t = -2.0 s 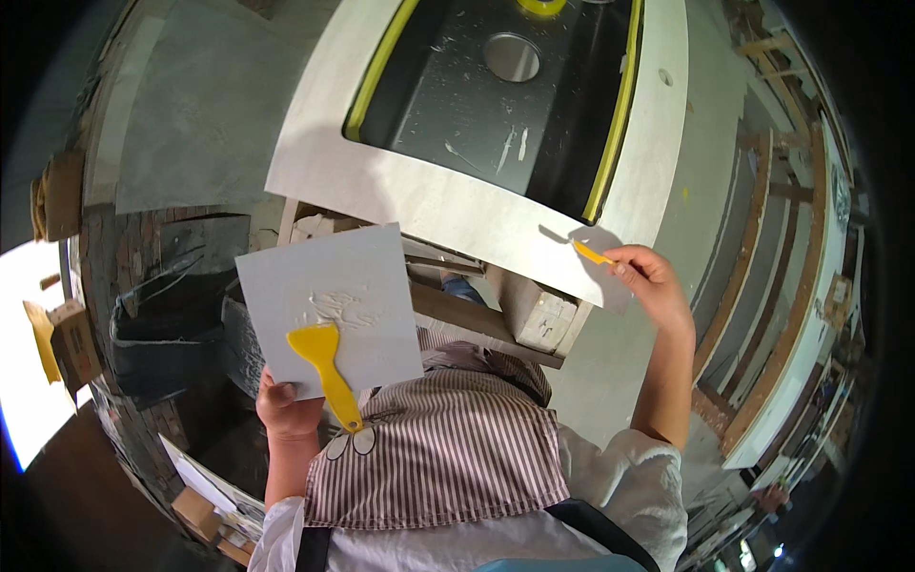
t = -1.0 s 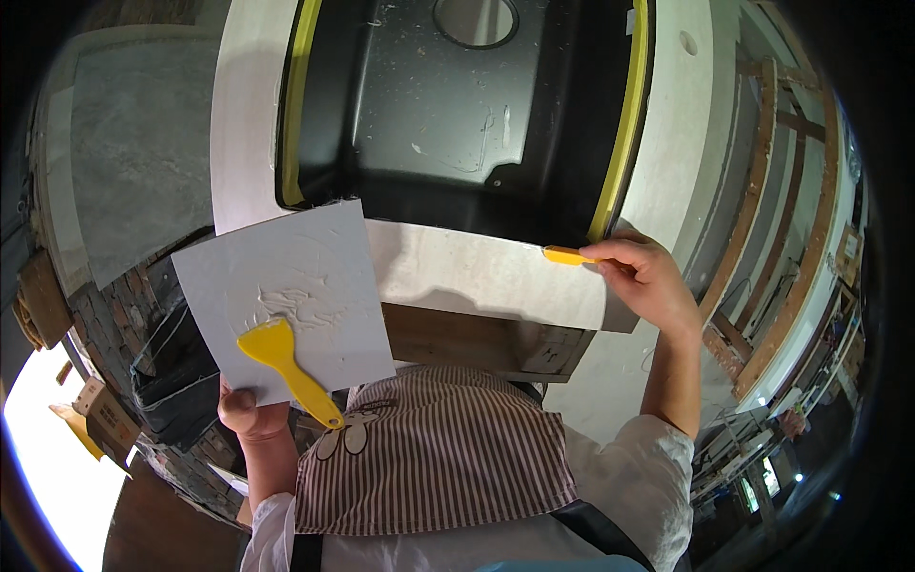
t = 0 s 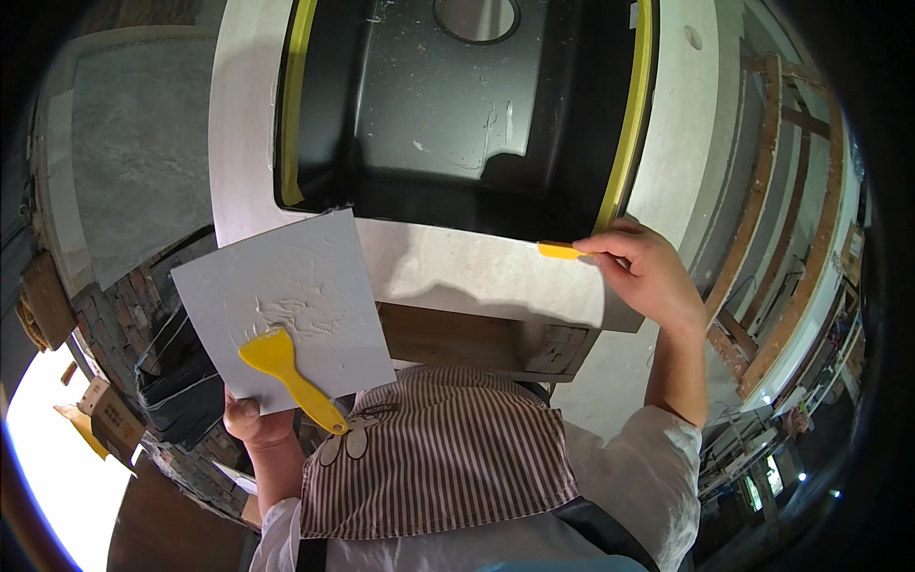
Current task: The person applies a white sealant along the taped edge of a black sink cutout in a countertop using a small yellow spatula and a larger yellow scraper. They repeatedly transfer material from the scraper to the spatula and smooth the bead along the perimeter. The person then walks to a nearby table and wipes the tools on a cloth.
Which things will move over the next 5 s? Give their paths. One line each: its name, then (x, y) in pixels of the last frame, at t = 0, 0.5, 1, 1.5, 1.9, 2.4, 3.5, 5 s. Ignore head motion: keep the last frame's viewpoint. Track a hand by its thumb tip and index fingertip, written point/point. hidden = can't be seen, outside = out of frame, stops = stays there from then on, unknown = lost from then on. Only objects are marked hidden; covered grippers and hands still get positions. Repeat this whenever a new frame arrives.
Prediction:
white square mixing tile: (287, 312) (288, 314) (289, 316) (265, 358) (246, 323) (202, 280) (240, 229) (225, 196)
large yellow scraper: (290, 376) (291, 379) (292, 380) (283, 398) (257, 365) (209, 329) (235, 275) (218, 237)
small yellow spatula: (565, 252) (540, 246) (590, 256) (436, 361) (332, 342) (252, 293) (290, 117) outside
left hand: (249, 410)/(251, 343) (250, 412)/(252, 346) (251, 415)/(253, 349) (241, 432)/(237, 379) (214, 393)/(220, 354) (172, 344)/(176, 318) (181, 295)/(196, 258) (167, 258)/(182, 216)
right hand: (596, 255)/(586, 243) (581, 251)/(565, 240) (625, 257)/(610, 247) (486, 360)/(461, 347) (367, 353)/(354, 335) (282, 319)/(265, 302) (310, 151)/(308, 128) outside

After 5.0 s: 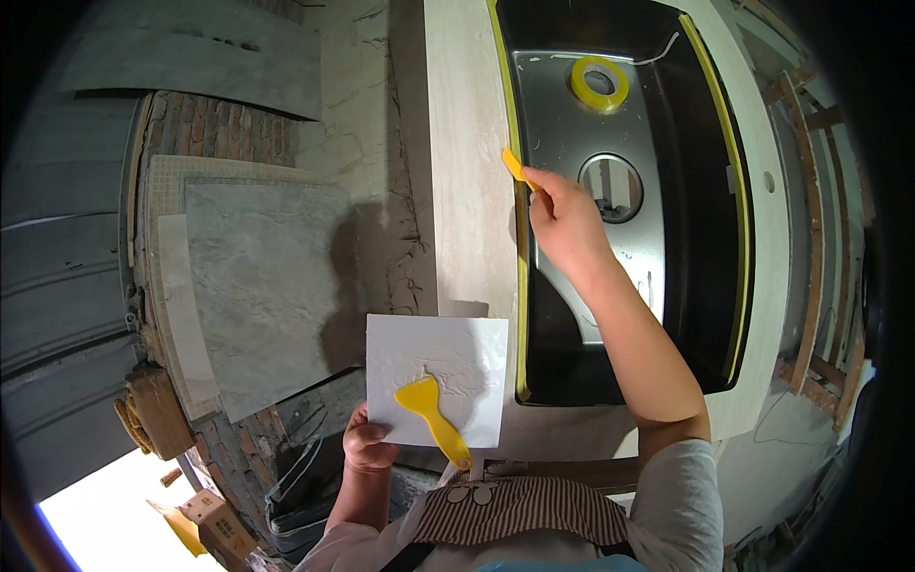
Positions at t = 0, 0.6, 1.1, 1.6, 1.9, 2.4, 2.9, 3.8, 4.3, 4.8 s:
white square mixing tile: (436, 382) (432, 382) (427, 383) (422, 382) (424, 383) (410, 370) (434, 364) (470, 391) (408, 382) (407, 377)
large yellow scraper: (433, 418) (431, 417) (427, 419) (424, 417) (425, 419) (413, 409) (440, 404) (474, 426) (413, 420) (412, 416)
small yellow spatula: (518, 169) (515, 141) (519, 204) (512, 154) (514, 137) (522, 221) (513, 373) (509, 373) (534, 254) (528, 242)
left hand: (376, 434)/(391, 398) (374, 434)/(390, 398) (370, 436)/(386, 402) (368, 436)/(385, 400) (368, 437)/(384, 398) (359, 429)/(375, 386) (383, 433)/(403, 391) (415, 445)/(430, 421) (357, 439)/(372, 396) (355, 436)/(371, 388)
right hand: (537, 197)/(531, 175) (532, 159)/(528, 144) (536, 222)/(532, 203) (529, 168)/(526, 159) (531, 155)/(528, 150) (536, 258)/(530, 231) (545, 392)/(535, 372) (536, 394)/(534, 374) (553, 283)/(547, 257) (545, 273)/(538, 247)

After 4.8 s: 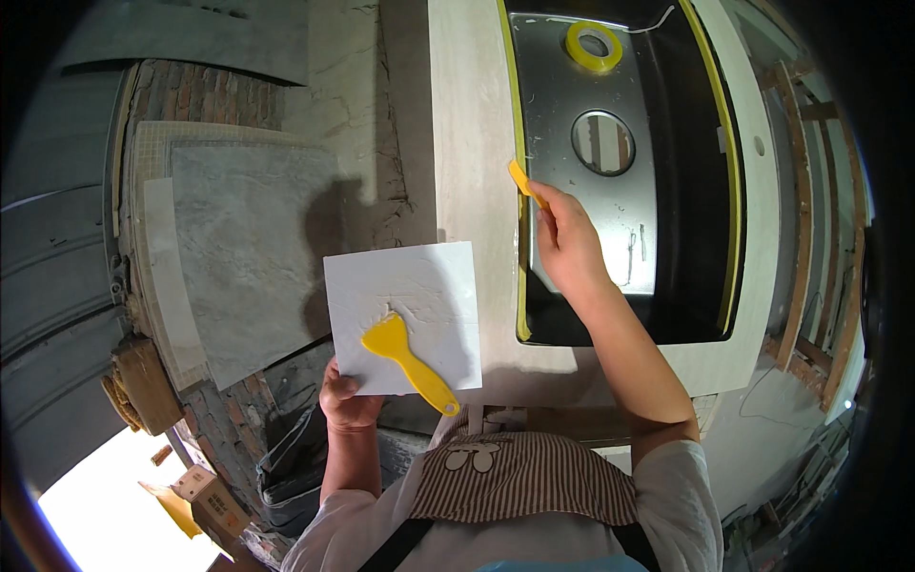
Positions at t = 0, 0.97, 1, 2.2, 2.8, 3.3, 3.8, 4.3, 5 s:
small yellow spatula: (525, 183) (520, 208) (520, 214) (546, 233) (531, 256) (521, 274) (520, 273) (520, 272) (525, 335)
right hand: (542, 214)/(535, 188) (536, 242)/(529, 216) (535, 250)/(528, 222) (566, 270)/(558, 237) (544, 289)/(541, 255) (537, 309)/(530, 269) (535, 310)/(530, 274) (533, 315)/(529, 277) (540, 366)/(533, 323)

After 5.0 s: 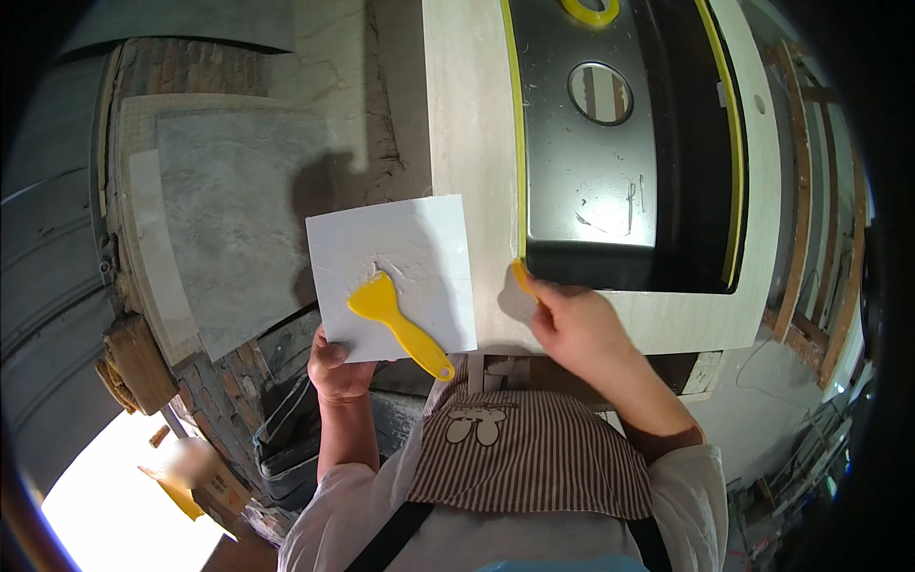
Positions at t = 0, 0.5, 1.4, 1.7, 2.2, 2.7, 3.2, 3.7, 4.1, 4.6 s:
white square mixing tile: (392, 279) (433, 289) (475, 299) (475, 308) (476, 310) (441, 314) (363, 298) (373, 288) (371, 286) (365, 277)
large yellow scraper: (399, 325) (441, 333) (483, 343) (480, 354) (482, 352) (445, 352) (376, 341) (383, 333) (377, 329) (369, 321)
small yellow spatula: (525, 279) (510, 304) (509, 309) (506, 311) (492, 303) (591, 209) (546, 258) (517, 263) stops
left hand: (338, 354)/(357, 299) (379, 364)/(394, 330) (423, 372)/(440, 339) (418, 373)/(442, 340) (417, 368)/(443, 337) (379, 375)/(395, 338) (316, 372)/(324, 309) (316, 361)/(334, 298) (310, 351)/(332, 295) (302, 341)/(325, 287)
right hand: (542, 311)/(532, 267) (539, 324)/(534, 306) (540, 332)/(536, 317) (542, 327)/(536, 313) (529, 314)/(521, 301) (613, 241)/(596, 222) (562, 290)/(554, 264) (533, 305)/(530, 264) (532, 315)/(529, 274) (535, 308)/(530, 272)

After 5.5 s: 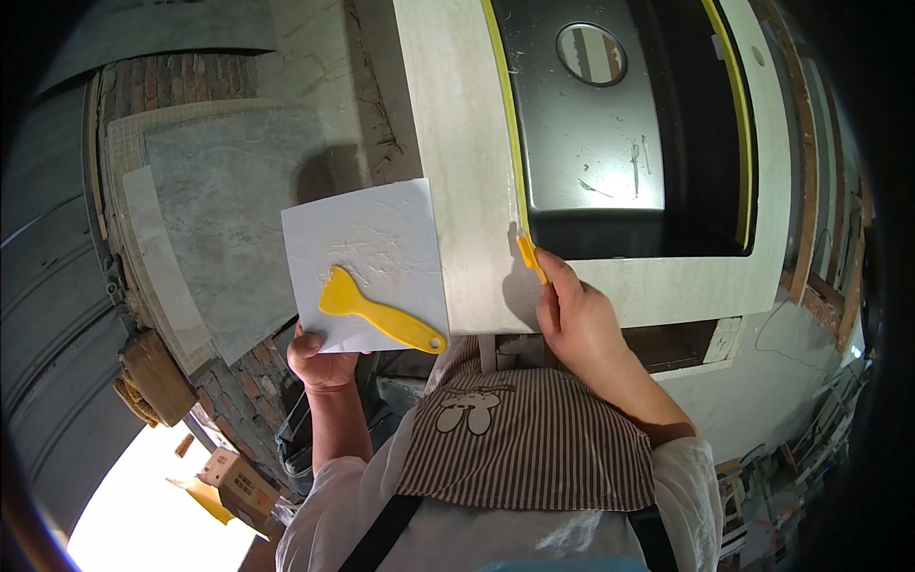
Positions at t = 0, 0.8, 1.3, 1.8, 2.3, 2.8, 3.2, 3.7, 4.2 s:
small yellow spatula: (530, 257) (526, 248) (526, 245) (533, 249) (529, 232) (526, 226) (528, 238) (519, 238) (512, 176)
right hand: (544, 294)/(544, 251) (531, 285)/(540, 258) (535, 281)/(544, 258) (541, 281)/(547, 256) (551, 270)/(548, 237) (542, 273)/(538, 236) (544, 279)/(540, 241) (535, 280)/(531, 243) (529, 224)/(525, 185)

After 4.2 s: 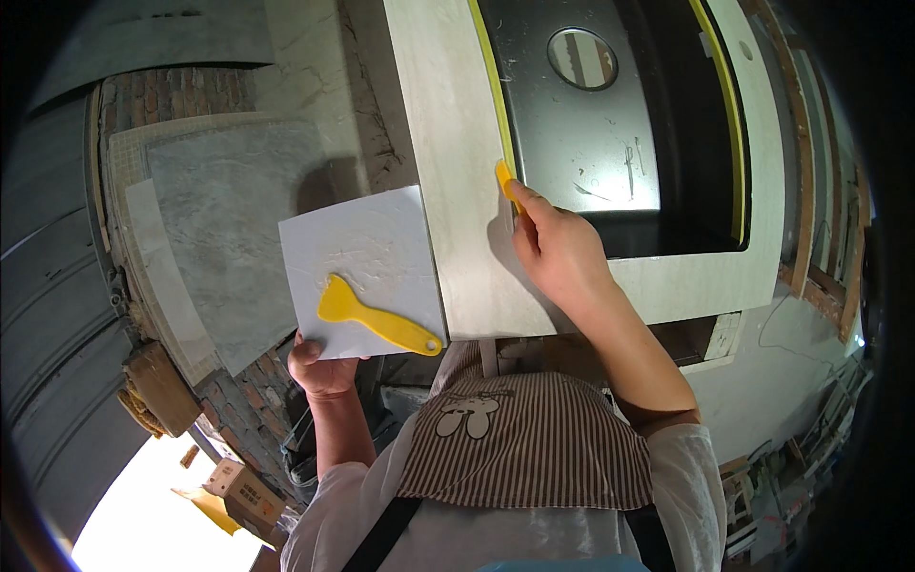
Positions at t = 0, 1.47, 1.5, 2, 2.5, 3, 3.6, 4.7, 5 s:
white square mixing tile: (363, 275) (363, 305) (362, 306) (362, 309) (368, 376) (401, 407) (518, 408) (819, 365) (843, 337)
large yellow scraper: (373, 317) (377, 346) (377, 347) (380, 349) (392, 408) (424, 435) (513, 431) (808, 380) (834, 351)
small yellow spatula: (508, 182) (581, 340) (564, 357) (551, 345) (554, 343) (583, 368) (627, 433) (791, 396) (814, 361)
left hand: (310, 352)/(321, 288) (316, 382)/(326, 324) (317, 383)/(326, 325) (320, 385)/(332, 329) (341, 455)/(341, 394) (374, 479)/(371, 425) (448, 453)/(478, 407) (805, 386)/(808, 364) (833, 349)/(836, 333)
right hand: (526, 229)/(520, 190) (610, 363)/(597, 341) (601, 370)/(587, 349) (572, 361)/(562, 343) (570, 361)/(559, 338) (592, 389)/(594, 375) (616, 445)/(625, 441) (788, 402)/(780, 397) (814, 364)/(804, 365)

